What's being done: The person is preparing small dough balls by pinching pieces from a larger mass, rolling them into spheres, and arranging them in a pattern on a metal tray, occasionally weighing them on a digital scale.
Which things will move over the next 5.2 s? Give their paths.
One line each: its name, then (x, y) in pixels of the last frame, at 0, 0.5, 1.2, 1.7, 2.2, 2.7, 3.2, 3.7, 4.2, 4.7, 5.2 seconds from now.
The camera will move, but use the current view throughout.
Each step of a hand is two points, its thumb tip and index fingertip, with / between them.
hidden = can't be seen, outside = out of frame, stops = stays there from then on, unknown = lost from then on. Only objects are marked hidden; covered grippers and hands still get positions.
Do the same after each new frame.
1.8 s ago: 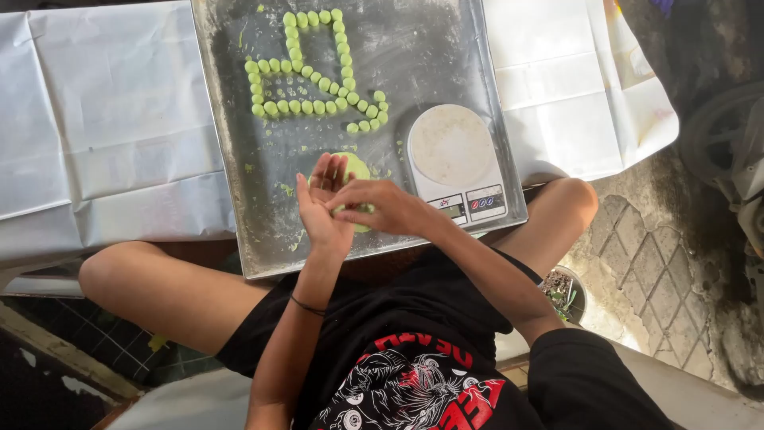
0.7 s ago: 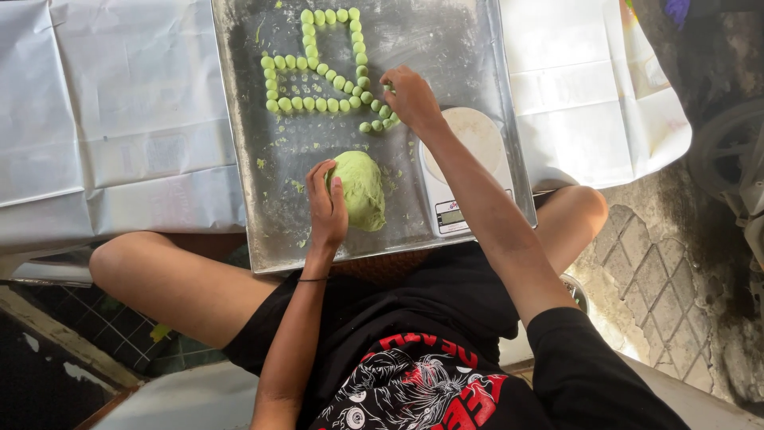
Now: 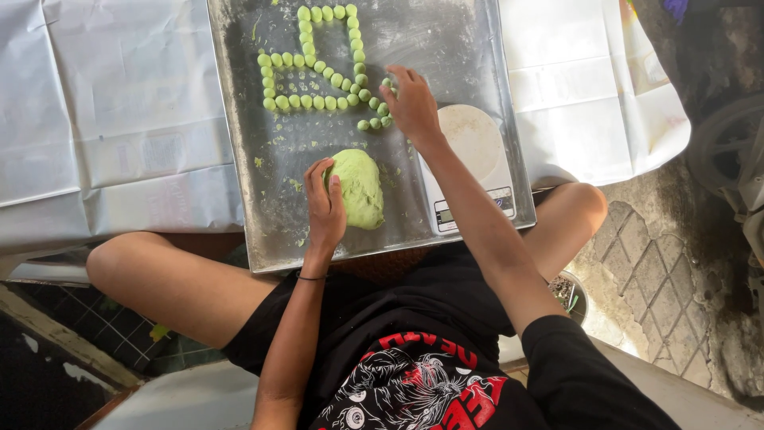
small green dough ball: hidden hidden hidden hidden hidden (376, 188) (379, 193) (375, 186) (381, 189) (456, 161) (454, 161)
left hand: (332, 179)/(333, 162) (333, 175)/(333, 158) (378, 132)/(368, 118) (372, 133)/(362, 116) (371, 131)/(364, 114) (363, 184)/(356, 162) stops
right hand: (384, 86)/(388, 68) (361, 202)/(358, 174) (355, 201)/(358, 177) (356, 201)/(359, 176) (363, 195)/(361, 185) (375, 187)/(373, 185) (383, 191)/(377, 197) (374, 184)/(379, 189) (385, 191)/(383, 186) (449, 162)/(450, 157) (462, 160)/(459, 149)

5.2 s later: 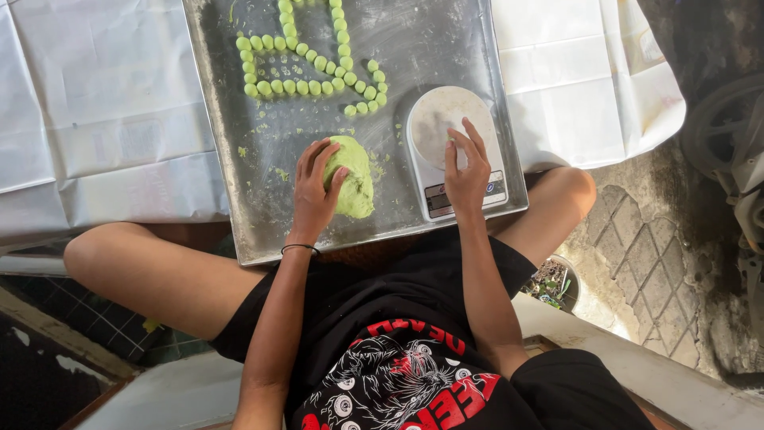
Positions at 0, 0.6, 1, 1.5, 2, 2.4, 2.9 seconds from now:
right hand: (451, 144)/(448, 132) (357, 181)/(353, 172) (371, 186)/(369, 185) (367, 186)/(370, 172) (364, 187)/(362, 178) (378, 190)/(376, 190) (452, 134)/(452, 136)

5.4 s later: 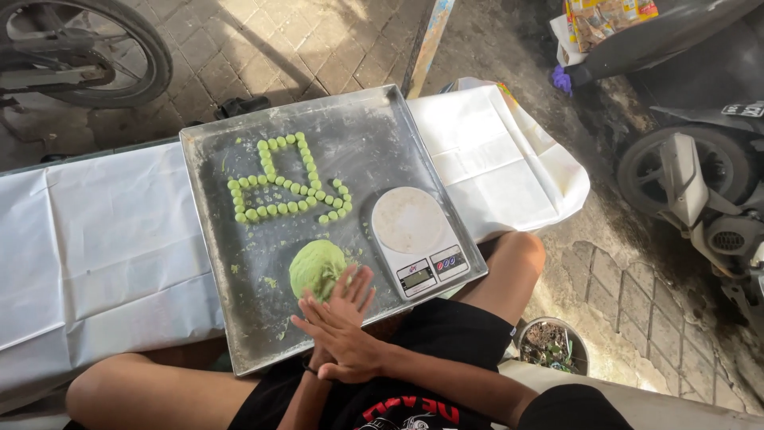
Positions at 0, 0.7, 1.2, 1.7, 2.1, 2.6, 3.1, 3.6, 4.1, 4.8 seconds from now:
left hand: (308, 326)/(334, 268) (304, 305)/(348, 264) (300, 300)/(350, 266) (299, 291)/(347, 263) (306, 325)/(332, 276) (274, 329)/(306, 282) (281, 309)/(307, 265) (276, 296)/(322, 261) (289, 292)/(330, 262) (282, 297)/(326, 261)
right hand: (318, 370)/(294, 312) (311, 349)/(297, 292) (316, 378)/(292, 319) (320, 381)/(292, 326) (316, 381)/(292, 329) (310, 382)/(283, 325) (305, 377)/(279, 323) (308, 386)/(281, 328) (321, 371)/(297, 318) (307, 353)/(287, 300)

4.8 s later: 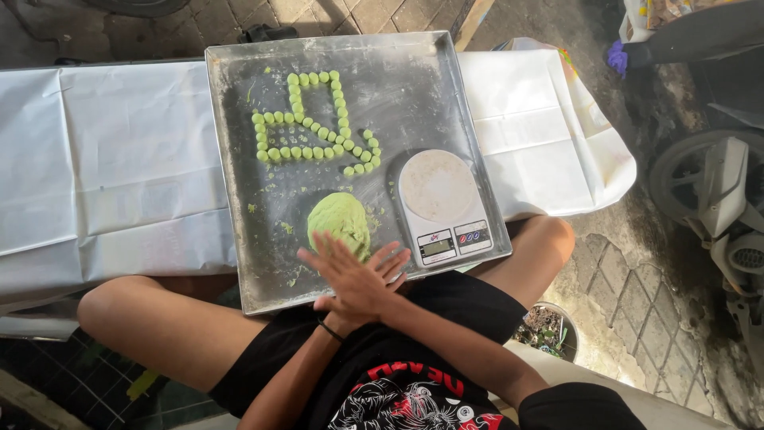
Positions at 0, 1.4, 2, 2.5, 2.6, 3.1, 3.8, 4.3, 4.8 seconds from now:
small green dough ball: hidden hidden hidden hidden hidden hidden hidden (333, 263) (353, 249)
left hand: (295, 247)/(343, 218) (328, 253)/(379, 238) (296, 251)/(341, 219) (296, 269)/(326, 229) (307, 300)/(310, 240) (307, 282)/(324, 235) (303, 237)/(333, 214) (324, 234)/(339, 220) (307, 241)/(342, 219)
right hand: (316, 308)/(301, 252) (307, 329)/(288, 274) (312, 342)/(290, 283) (316, 336)/(295, 275) (312, 316)/(295, 256) (301, 311)/(286, 255) (304, 332)/(281, 277) (336, 266)/(335, 246) (352, 256)/(352, 244)

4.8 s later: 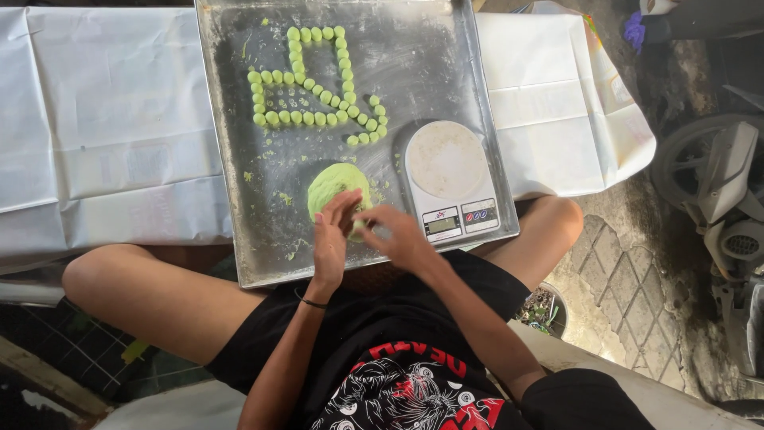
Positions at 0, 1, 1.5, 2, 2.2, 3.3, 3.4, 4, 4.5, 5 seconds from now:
small green dough ball: (359, 223) (390, 134) stops
small green dough piece: hidden hidden hidden hidden hidden (360, 214) (364, 218) (448, 169) (450, 159) (440, 176)
left hand: (311, 214)/(348, 191) (304, 214)/(339, 194) (322, 210)/(335, 194) (340, 203)/(315, 182) stops
right hand: (358, 231)/(357, 219) (386, 142)/(394, 129) (373, 172)/(377, 160) (350, 212)/(347, 192) (355, 210)/(353, 199) (366, 222)/(362, 215) (368, 225)/(366, 217) (442, 171)/(447, 160) (444, 163)/(444, 153) (352, 217)/(348, 195)

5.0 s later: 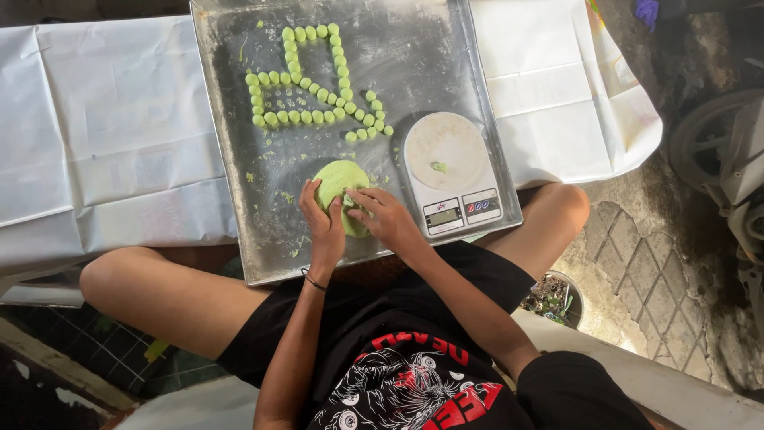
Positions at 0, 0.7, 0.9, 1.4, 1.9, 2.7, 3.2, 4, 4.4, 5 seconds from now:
left hand: (334, 199)/(318, 180) (331, 199)/(317, 180) (330, 198)/(316, 179) (330, 198)/(318, 180) (329, 199)/(316, 181) (296, 207)/(315, 188) (289, 219)/(331, 183) (303, 215)/(361, 194) (314, 251)/(367, 203) (292, 221)/(347, 189)
right hand: (352, 212)/(347, 191) (354, 213)/(349, 198) (354, 211)/(343, 205) (368, 215)/(363, 211) (440, 165)/(443, 161) (323, 249)/(314, 240) (311, 305)/(289, 247) (310, 313)/(284, 255) (312, 280)/(292, 230) (313, 318)/(284, 270)

